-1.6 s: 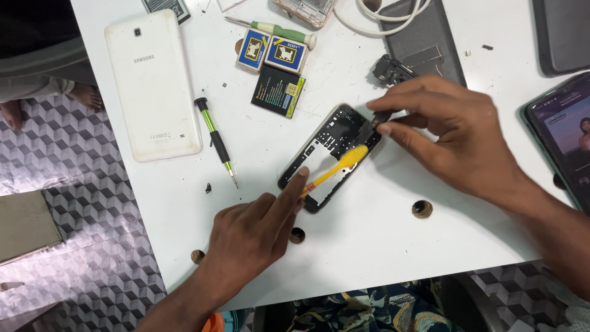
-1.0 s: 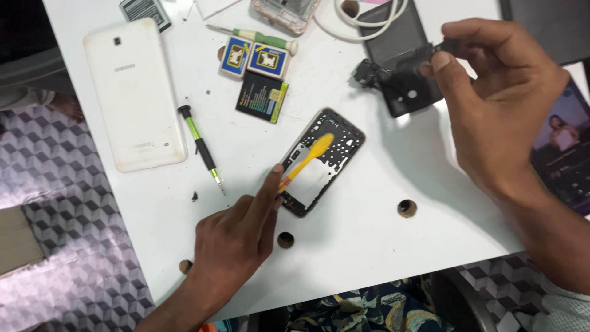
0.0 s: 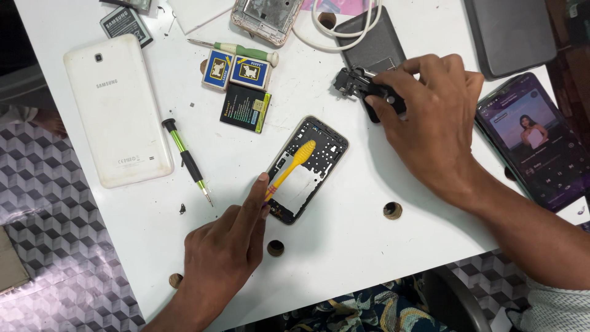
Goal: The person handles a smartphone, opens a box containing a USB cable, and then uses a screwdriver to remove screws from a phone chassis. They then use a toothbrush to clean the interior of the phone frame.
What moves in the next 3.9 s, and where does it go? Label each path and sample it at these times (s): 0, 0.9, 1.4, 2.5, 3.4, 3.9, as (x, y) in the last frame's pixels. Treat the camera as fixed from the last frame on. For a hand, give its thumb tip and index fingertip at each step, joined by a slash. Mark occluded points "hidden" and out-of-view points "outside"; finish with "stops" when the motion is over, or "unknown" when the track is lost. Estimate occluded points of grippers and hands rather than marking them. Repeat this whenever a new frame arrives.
yellow and purple toothbrush: (272, 190) (258, 189) (261, 175) (284, 181) (296, 184) (275, 173)
black phone part with metal flex pieces: (358, 84) (378, 68) stops
left hand: (264, 213)/(262, 173) (254, 210)/(248, 170) (253, 203)/(244, 168) (262, 208)/(269, 176) (269, 207)/(278, 178) (261, 202)/(267, 173)
right hand: (370, 101)/(380, 81) (375, 94)/(384, 68) (331, 193)/(322, 113) (327, 192)/(319, 120) (332, 181)/(323, 94) (334, 170)/(327, 91)

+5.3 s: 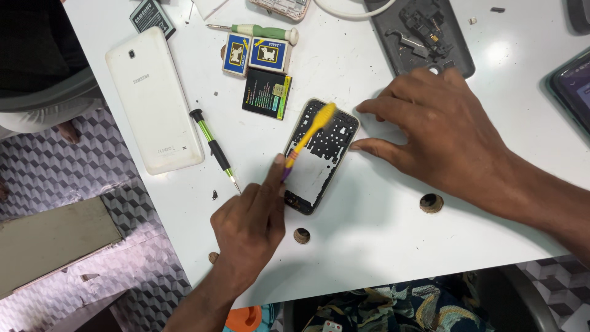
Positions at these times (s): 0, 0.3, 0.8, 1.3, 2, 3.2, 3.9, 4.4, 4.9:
yellow and purple toothbrush: (291, 159) (299, 161) (301, 159) (291, 131) (319, 135) (289, 113) stops
open phone chassis: (317, 156) (317, 156) (317, 156) (317, 152) (328, 152) (339, 122) (330, 134) (343, 126) (358, 109)
green and black screwdriver: (214, 147) (214, 147) (214, 147) (214, 147) (214, 147) (214, 147) (214, 147) (222, 133) (228, 121)
left hand: (280, 188)/(280, 157) (284, 189)/(286, 160) (272, 181)/(271, 156) (273, 168)/(267, 142) (288, 189)/(286, 164) (298, 231)/(306, 215) unknown
right hand: (364, 156)/(366, 111) (358, 158)/(365, 110) (359, 157)/(366, 109) (345, 193)/(340, 109) (366, 181)/(347, 107) (377, 173)/(353, 95) (369, 142)/(366, 88) (337, 194)/(380, 99) (366, 166)/(397, 81)

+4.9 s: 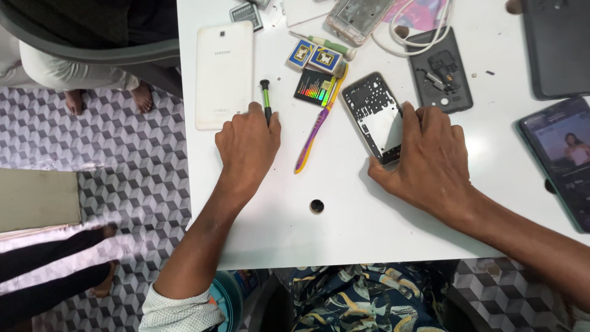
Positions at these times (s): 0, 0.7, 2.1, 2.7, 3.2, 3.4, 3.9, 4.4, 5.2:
open phone chassis: (378, 118) (381, 161) (368, 163) stops
green and black screwdriver: (267, 111) (288, 135) (296, 164) stops
left hand: (276, 117)/(261, 126) (304, 138)/(301, 124) (310, 168)/(314, 150) stops
right hand: (373, 166)/(409, 106) (363, 191)/(367, 134) (361, 205)/(360, 145) stops

